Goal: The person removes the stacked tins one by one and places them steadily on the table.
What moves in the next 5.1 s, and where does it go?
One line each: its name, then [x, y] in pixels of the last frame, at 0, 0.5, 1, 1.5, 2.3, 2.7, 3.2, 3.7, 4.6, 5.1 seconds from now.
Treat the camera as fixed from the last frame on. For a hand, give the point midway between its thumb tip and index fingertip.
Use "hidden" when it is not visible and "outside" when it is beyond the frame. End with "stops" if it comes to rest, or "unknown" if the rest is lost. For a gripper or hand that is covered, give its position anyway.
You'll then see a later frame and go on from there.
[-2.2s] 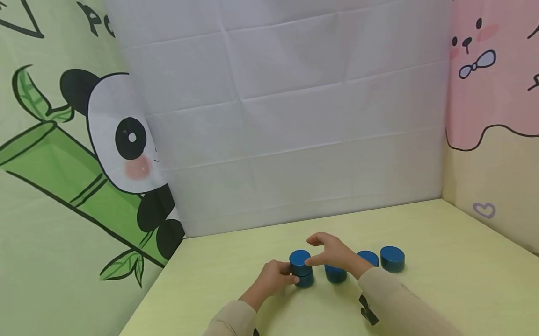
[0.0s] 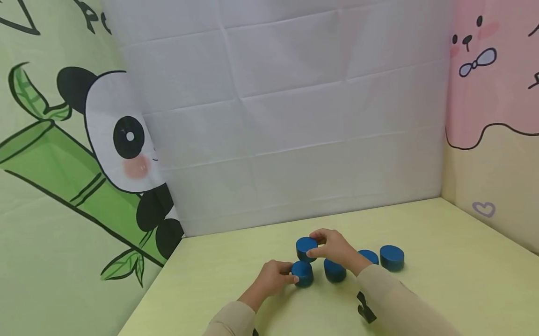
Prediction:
round blue tin: [307, 248] [330, 240] [355, 239] [376, 235] [401, 234] [411, 240] [414, 248] [413, 251] stops
right hand: [300, 244] [323, 235] [347, 235] [368, 230] [393, 229] [403, 234] [406, 241] [405, 245] stops

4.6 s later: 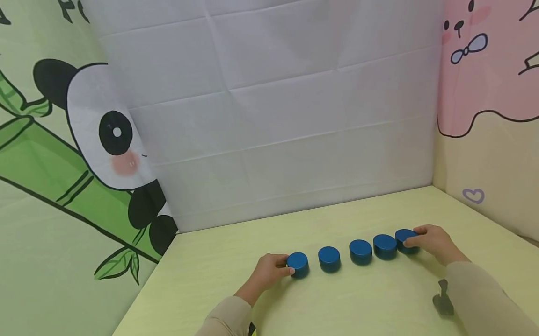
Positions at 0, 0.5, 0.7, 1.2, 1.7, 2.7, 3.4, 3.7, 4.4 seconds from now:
round blue tin: [297, 265] [298, 264] [297, 265] [298, 263] [297, 263] [298, 263] [308, 258] stops
left hand: [285, 262] [286, 262] [286, 263] [286, 262] [287, 262] [287, 261] [288, 254] [300, 252] [301, 252]

